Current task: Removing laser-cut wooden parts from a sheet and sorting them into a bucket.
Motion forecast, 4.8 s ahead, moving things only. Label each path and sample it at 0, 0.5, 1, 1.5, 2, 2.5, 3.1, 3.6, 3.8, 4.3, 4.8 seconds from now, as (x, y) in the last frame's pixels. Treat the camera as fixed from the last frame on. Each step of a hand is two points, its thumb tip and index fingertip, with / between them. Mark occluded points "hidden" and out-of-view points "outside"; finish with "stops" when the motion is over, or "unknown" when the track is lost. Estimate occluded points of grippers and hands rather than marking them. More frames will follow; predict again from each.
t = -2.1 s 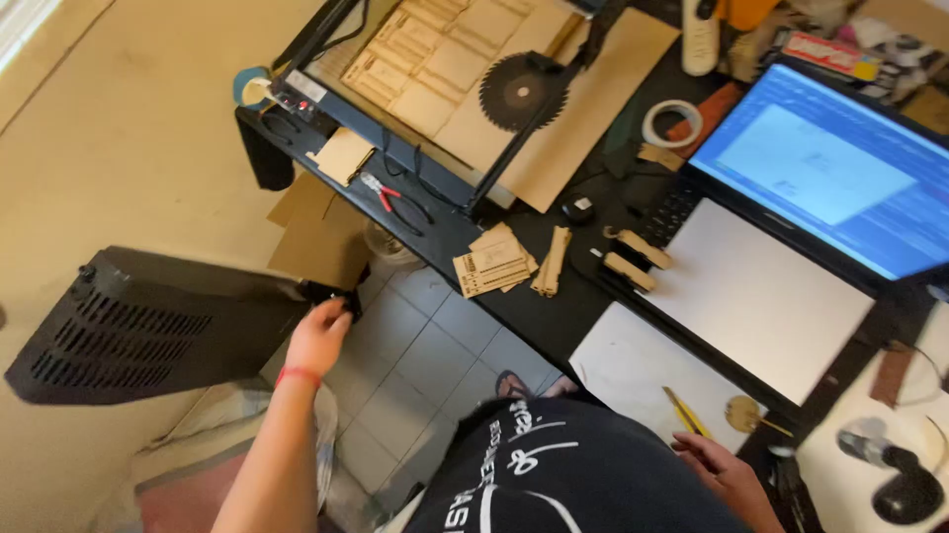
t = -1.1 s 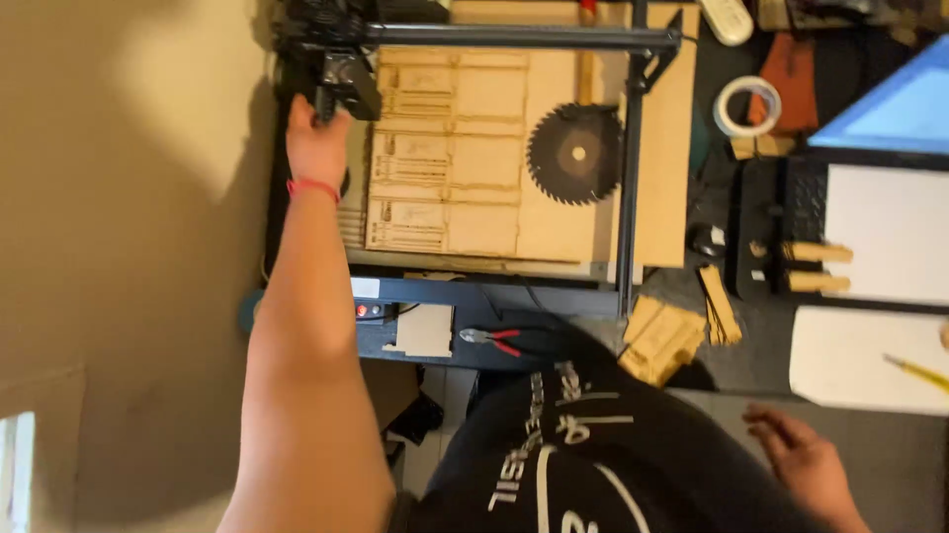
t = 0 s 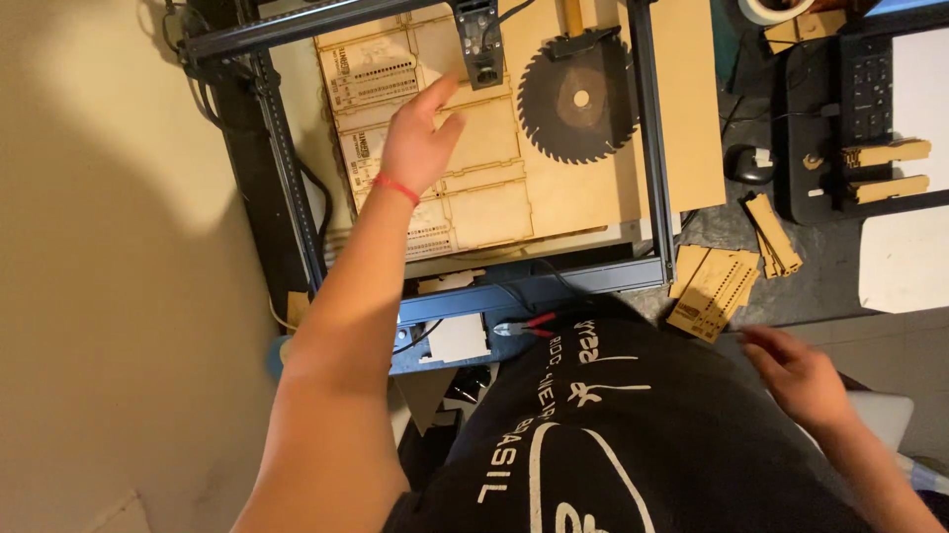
engraved wooden panel: (374, 68) (374, 68) (374, 68) (374, 68) (396, 82) (388, 76) (372, 76) (378, 69) (380, 68) (378, 73) (370, 71)
left hand: (463, 114)/(456, 71) (394, 187)/(363, 139) (380, 137)/(340, 116) (422, 73)/(409, 15) (428, 31)/(389, 4) (401, 16)/(375, 40) (376, 5)/(370, 19) outside (355, 61)/(349, 27) (323, 54)/(323, 53) (316, 52)/(298, 61)
right hand: (750, 350)/(743, 333) (596, 263)/(586, 240) (573, 256)/(576, 218) (581, 257)/(577, 219) (582, 255)/(577, 221) (582, 254)/(577, 222) (577, 256)/(574, 225) (580, 255)/(573, 222) stops

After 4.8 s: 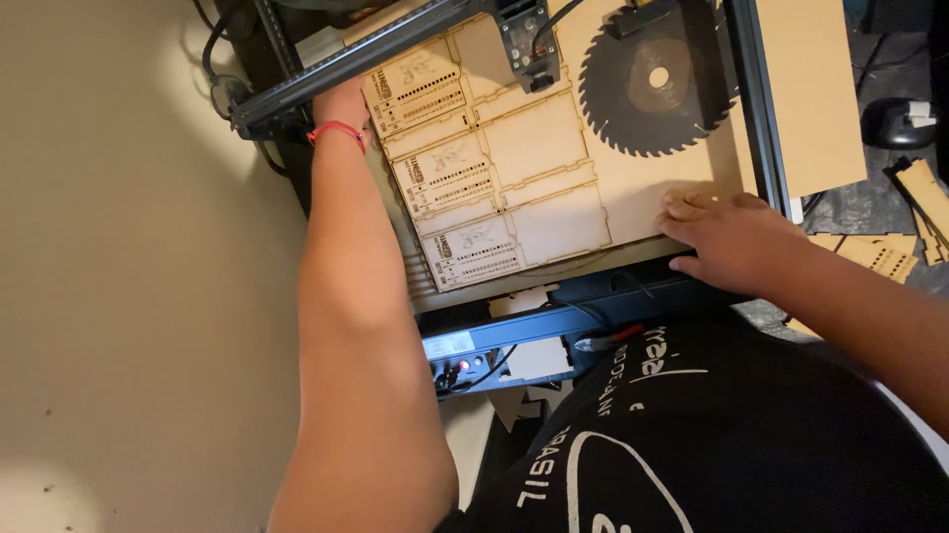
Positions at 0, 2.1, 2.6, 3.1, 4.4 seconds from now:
engraved wooden panel: (414, 84) (420, 83) (423, 88) (442, 166) outside
left hand: (357, 80)/(342, 95) (364, 86)/(361, 82) (372, 83)/(365, 87) (392, 155)/(392, 158) (697, 364)/(697, 330)
right hand: (676, 266)/(663, 223) (675, 265)/(663, 218) (676, 266)/(663, 221) (667, 262)/(656, 225) outside

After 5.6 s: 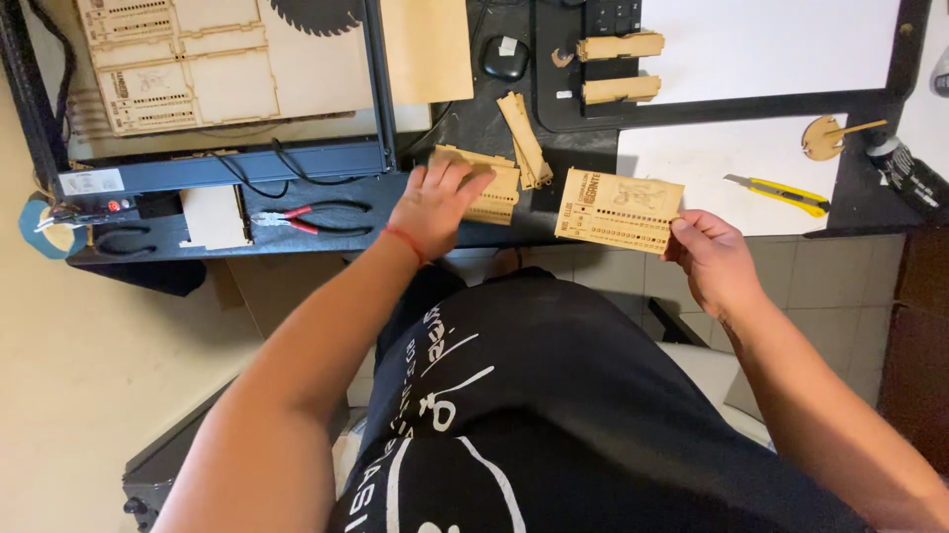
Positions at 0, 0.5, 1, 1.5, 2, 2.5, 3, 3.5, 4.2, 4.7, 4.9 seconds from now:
engraved wooden panel: (618, 210) (640, 224) (726, 221) (482, 215) (456, 204) (419, 200) (380, 166) stops
engraved wooden panel: (148, 98) (148, 98) (148, 98) (148, 98) (148, 98) (148, 98) (148, 98) (148, 98) (153, 104) (166, 106) (160, 102)
stack of engraved wooden panels: (482, 185) (483, 197) (627, 187) (606, 186) stops
left hand: (454, 217)/(490, 176) (461, 223)/(502, 167) (602, 215)/(626, 168) (380, 279)/(380, 272) (283, 290)/(279, 272) (72, 153)/(67, 140) (83, 98)/(78, 82) (124, 96)/(134, 90) (109, 78)/(131, 82) (118, 87)/(144, 94) (114, 78)/(142, 86)
right hand: (675, 226)/(669, 225) (696, 242)/(689, 240) (777, 256)/(775, 250) (535, 218)/(532, 214) (508, 208)/(507, 201) (415, 230)/(410, 221) (199, 135)/(204, 91) (221, 140)/(208, 99) (241, 136)/(233, 88) (236, 135)/(236, 91) (231, 131)/(231, 88)

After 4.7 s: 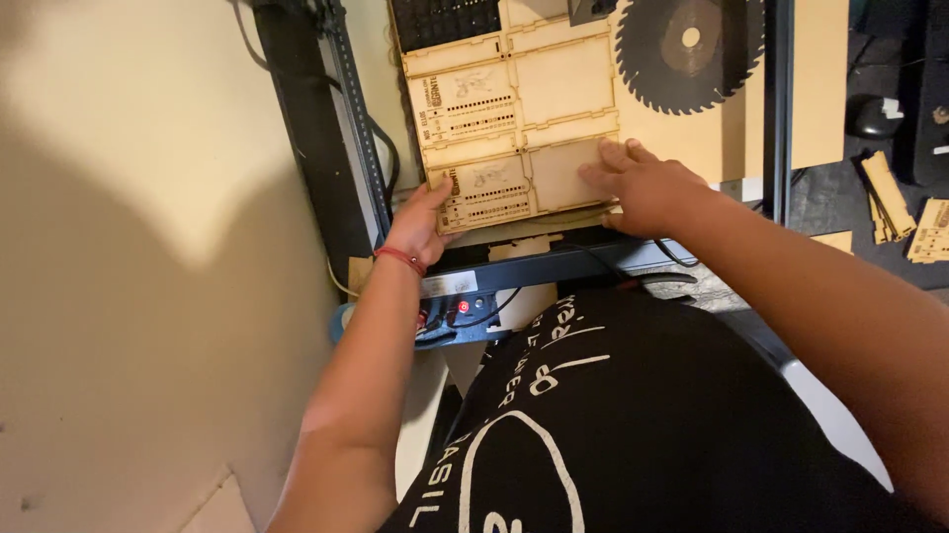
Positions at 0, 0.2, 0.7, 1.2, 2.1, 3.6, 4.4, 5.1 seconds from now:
engraved wooden panel: (483, 192) (483, 190) (475, 191) (487, 195) (902, 235) outside (852, 312) (828, 264)
left hand: (446, 181)/(446, 180) (447, 173)/(451, 174) (444, 176)/(449, 175) (419, 171)/(454, 172) (421, 201)/(422, 190) (432, 207)/(425, 192) (437, 211)/(427, 193) (532, 231)/(518, 202)
right hand: (606, 222)/(589, 175) (609, 220)/(590, 173) (600, 209)/(591, 174) (527, 189)/(528, 184) outside/(932, 225) (835, 315)/(836, 312) (930, 301)/(908, 301) (710, 221)/(704, 198)

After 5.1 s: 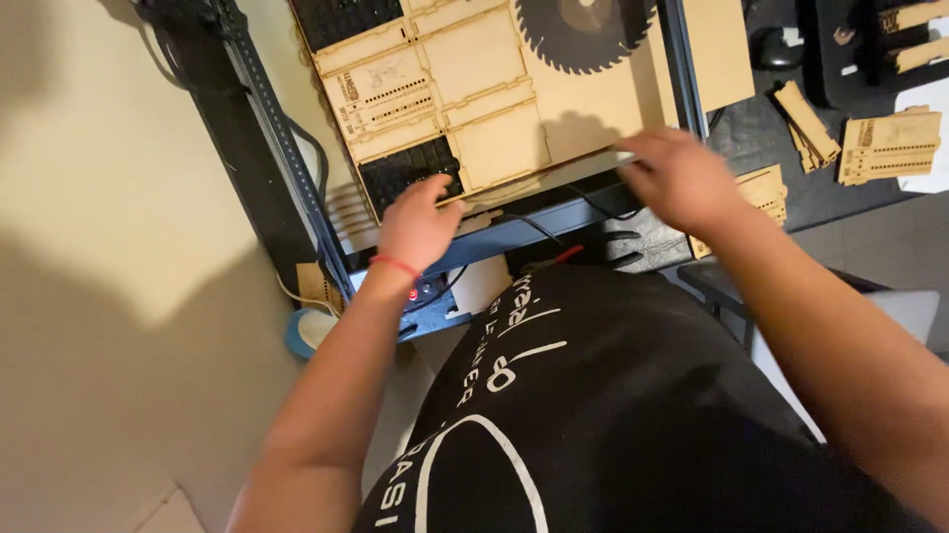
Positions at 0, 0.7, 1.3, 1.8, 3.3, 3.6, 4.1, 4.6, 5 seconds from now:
thin wooden scrap frame: (371, 212) (371, 212) (435, 127) (348, 127) (281, 247) (295, 336) (380, 308) (468, 273) (429, 275)
narrow wooden strip: (397, 139) (397, 139) (397, 139) (397, 139) (397, 139) (379, 188) (399, 140) (749, 173) (739, 243)
left hand: (465, 205)/(450, 181) (470, 184)/(452, 176) (437, 123)/(419, 146) (310, 69)/(344, 85) (154, 200)/(169, 186) (230, 307)/(243, 294) (362, 286)/(375, 281) (451, 291)/(466, 271) (436, 268)/(438, 258)
right hand: (631, 169)/(622, 148) (561, 158)/(563, 160) (561, 161)/(565, 161) (564, 158)/(566, 163) (460, 182)/(455, 164) (417, 179)/(409, 165) (454, 155)/(449, 150) (778, 223)/(785, 210) (787, 241)/(780, 239)

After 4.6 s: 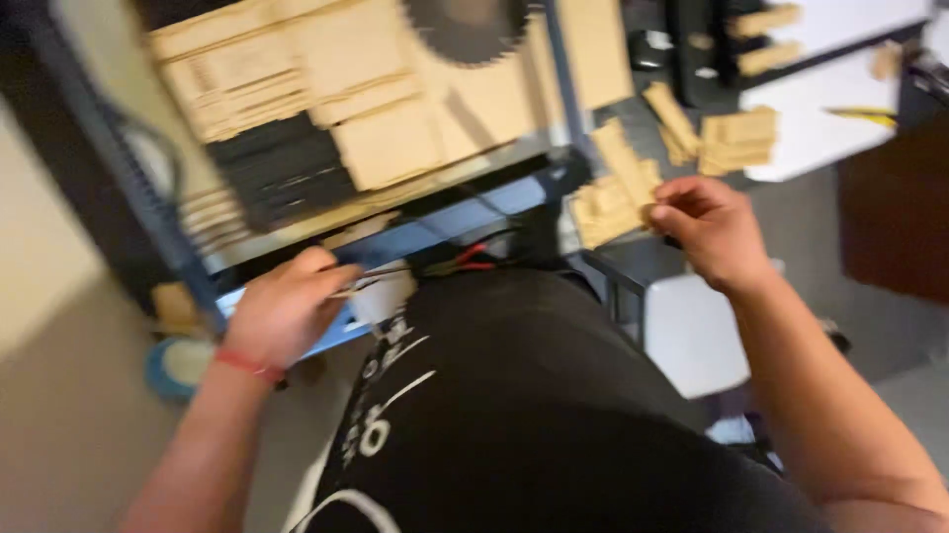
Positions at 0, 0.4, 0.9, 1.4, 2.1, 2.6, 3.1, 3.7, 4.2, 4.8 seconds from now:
thin wooden scrap frame: (360, 277) (318, 284) (311, 353) (308, 368) (295, 445) (335, 473) (482, 442) (477, 444) (437, 371) (474, 377)
narrow wooden strip: (623, 163) (625, 228) (619, 219) (612, 229) (612, 229) (612, 229) (612, 229) (612, 229) (612, 229) hidden
left hand: (337, 302)/(352, 278) (315, 279)/(317, 267) (312, 369)/(300, 344) (309, 377)/(318, 354) (287, 466)/(292, 444) (316, 466)/(339, 461) (483, 421)/(490, 431) (475, 442)/(469, 432) (430, 372)/(438, 367) (479, 364)/(480, 360)
right hand: (651, 210)/(656, 197) (662, 223)/(656, 221) (661, 194)/(654, 186) (640, 227)/(637, 219) (334, 313)/(294, 327) (336, 303)/(302, 310) (529, 476)/(521, 456) (522, 455)/(521, 445) (484, 377)/(476, 361) (416, 280)/(412, 267)

